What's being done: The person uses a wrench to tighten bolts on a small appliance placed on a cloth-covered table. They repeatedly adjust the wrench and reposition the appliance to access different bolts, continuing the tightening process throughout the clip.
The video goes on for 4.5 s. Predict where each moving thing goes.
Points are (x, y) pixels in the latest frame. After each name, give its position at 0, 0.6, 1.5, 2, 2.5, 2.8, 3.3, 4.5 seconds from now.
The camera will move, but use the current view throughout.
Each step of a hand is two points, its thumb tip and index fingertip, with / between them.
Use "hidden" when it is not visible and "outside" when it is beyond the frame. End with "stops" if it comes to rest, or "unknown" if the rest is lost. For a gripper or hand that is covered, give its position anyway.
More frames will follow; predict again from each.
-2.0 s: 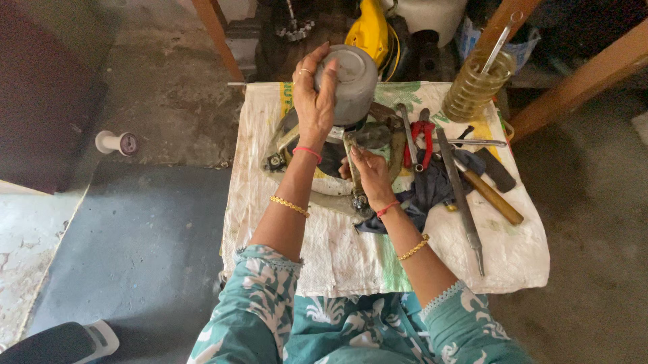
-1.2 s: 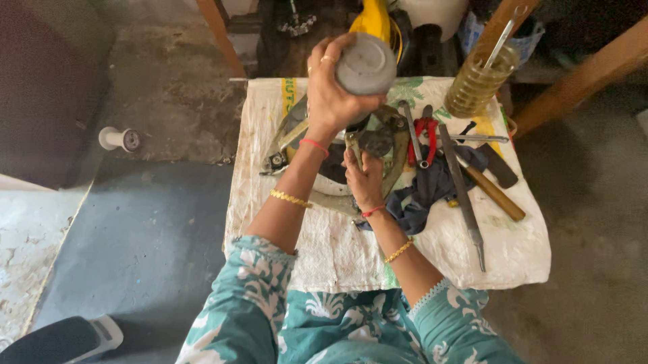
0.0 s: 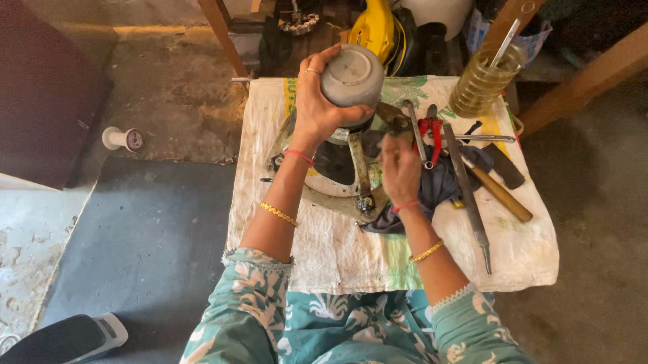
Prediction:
silver offset ring wrench: (417, 133) (411, 125) (413, 154) (412, 151) (418, 164) (487, 137) (428, 186) (406, 157)
left hand: (366, 108)/(338, 49) (375, 52)/(335, 47) (384, 80)/(355, 51) (380, 78)/(351, 45) stops
right hand: (386, 140)/(381, 152) (412, 149)/(419, 128) (403, 153)/(410, 146) (406, 149)/(413, 148) (412, 167)/(414, 158) (471, 143)/(471, 140) (439, 194)/(427, 192) (384, 157)/(386, 146)

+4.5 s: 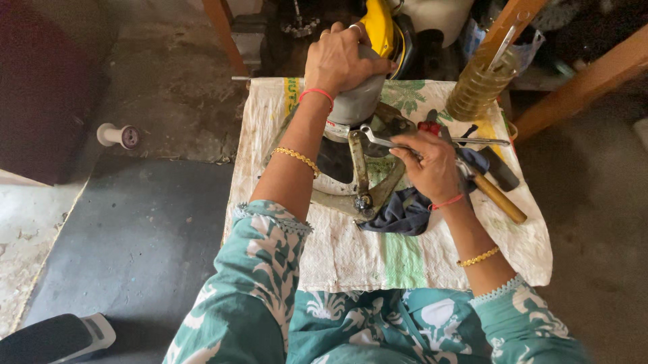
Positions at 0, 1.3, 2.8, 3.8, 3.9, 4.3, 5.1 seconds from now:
silver offset ring wrench: (415, 150) (425, 126) (426, 116) (395, 166) (393, 169) (417, 153) (426, 129)
right hand: (392, 150)/(394, 140) (393, 137)/(400, 133) (377, 137)/(398, 130) (373, 152)/(386, 160) (372, 157)/(380, 169) (388, 150)/(388, 144) (395, 141)/(387, 138)

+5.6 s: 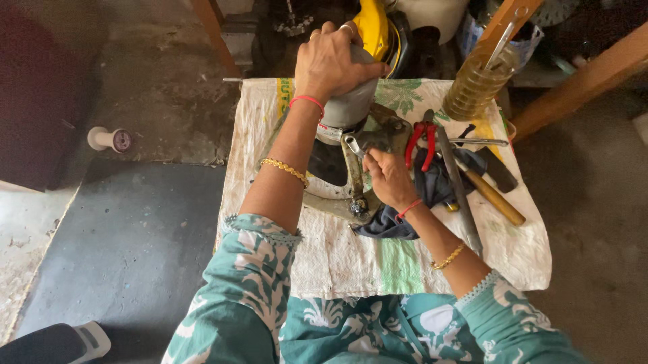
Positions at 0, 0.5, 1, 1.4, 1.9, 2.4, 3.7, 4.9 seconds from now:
silver offset ring wrench: (383, 173) (401, 161) (418, 123) (418, 130) (379, 175) (383, 172) (381, 170) (396, 157)
right hand: (365, 157)/(371, 170) (375, 154)/(387, 158) (375, 141)/(384, 137) (388, 148)/(378, 143) (363, 157)/(363, 169) (365, 158)/(368, 168) (364, 153)/(369, 166) (365, 151)/(381, 157)

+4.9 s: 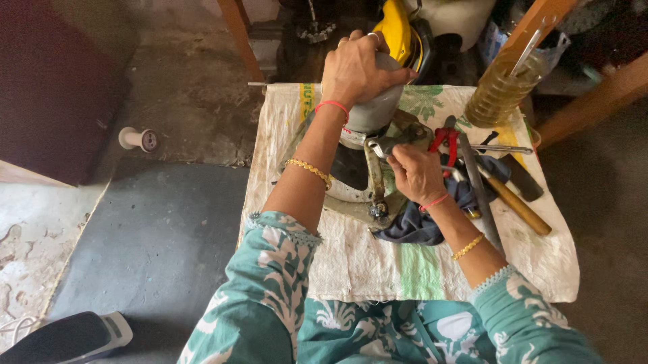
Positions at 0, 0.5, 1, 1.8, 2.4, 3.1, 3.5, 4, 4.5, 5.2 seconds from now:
silver offset ring wrench: (416, 163) (435, 152) (441, 139) (432, 156) (436, 142) (393, 178) (413, 169) (437, 142) (381, 183) (436, 140)
right hand: (385, 156)/(401, 162) (392, 158)/(405, 155) (396, 156)/(406, 153) (392, 158)/(408, 159) (390, 153)/(403, 153) (382, 160)/(383, 172) (384, 158)/(400, 165) (385, 155)/(404, 154) (376, 162)/(380, 174) (394, 151)/(400, 147)

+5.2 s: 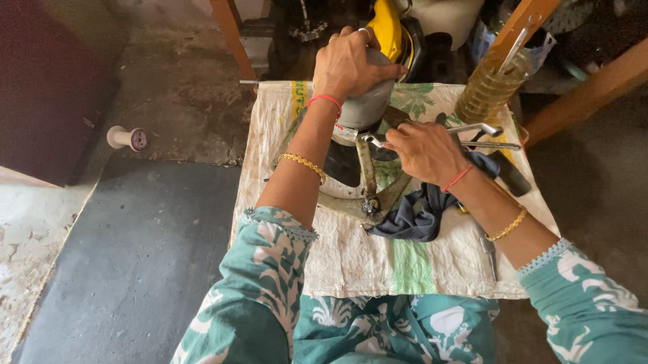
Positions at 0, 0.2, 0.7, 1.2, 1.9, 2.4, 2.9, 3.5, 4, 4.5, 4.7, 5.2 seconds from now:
silver offset ring wrench: (431, 134) (433, 122) (430, 120) (419, 142) (416, 171) (432, 126) (420, 143) (377, 173) (429, 148) (439, 126) (438, 121) (431, 140)
right hand: (390, 146)/(396, 142) (390, 145)/(399, 140) (388, 147)/(391, 142) (380, 151)/(391, 150) (384, 154)/(396, 160) (386, 149)/(393, 145) (380, 152)/(390, 151) (367, 159)/(370, 170) (381, 153)/(393, 152) (384, 149)/(396, 146) (390, 148)/(390, 143) (381, 151)/(393, 154)

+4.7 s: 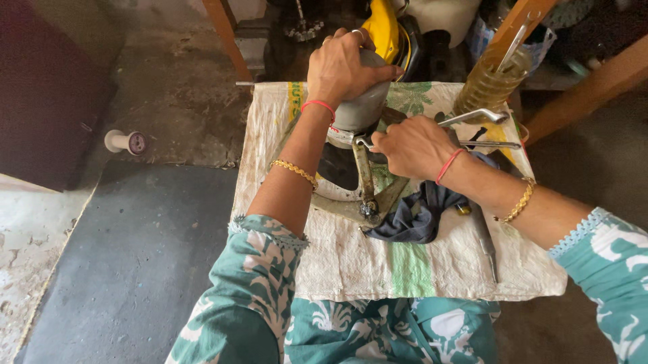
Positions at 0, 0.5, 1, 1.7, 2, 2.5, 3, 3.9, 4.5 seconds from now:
grey motor on metal frame: (351, 130) (352, 130) (358, 126) (354, 128) (342, 129) (358, 115) (360, 129) (359, 128) (349, 130)
silver offset ring wrench: (429, 128) (421, 148) (439, 169) (494, 152) (494, 152) (494, 152) (494, 152) (483, 179) (496, 165)
left hand: (398, 74)/(367, 45) (399, 77)/(365, 45) (370, 77)/(346, 45) (373, 143)/(374, 154) (368, 146)/(363, 151) (347, 149)/(340, 141) (341, 157)/(328, 149) (380, 149)/(391, 160) (364, 155)/(375, 169)
right hand: (386, 151)/(386, 146) (377, 153)/(389, 156) (394, 157)/(401, 161) (398, 84)/(392, 105) (391, 85)/(381, 109) (414, 125)/(403, 123) (397, 155)/(388, 164) (455, 171)/(469, 167) (473, 164)/(483, 164)

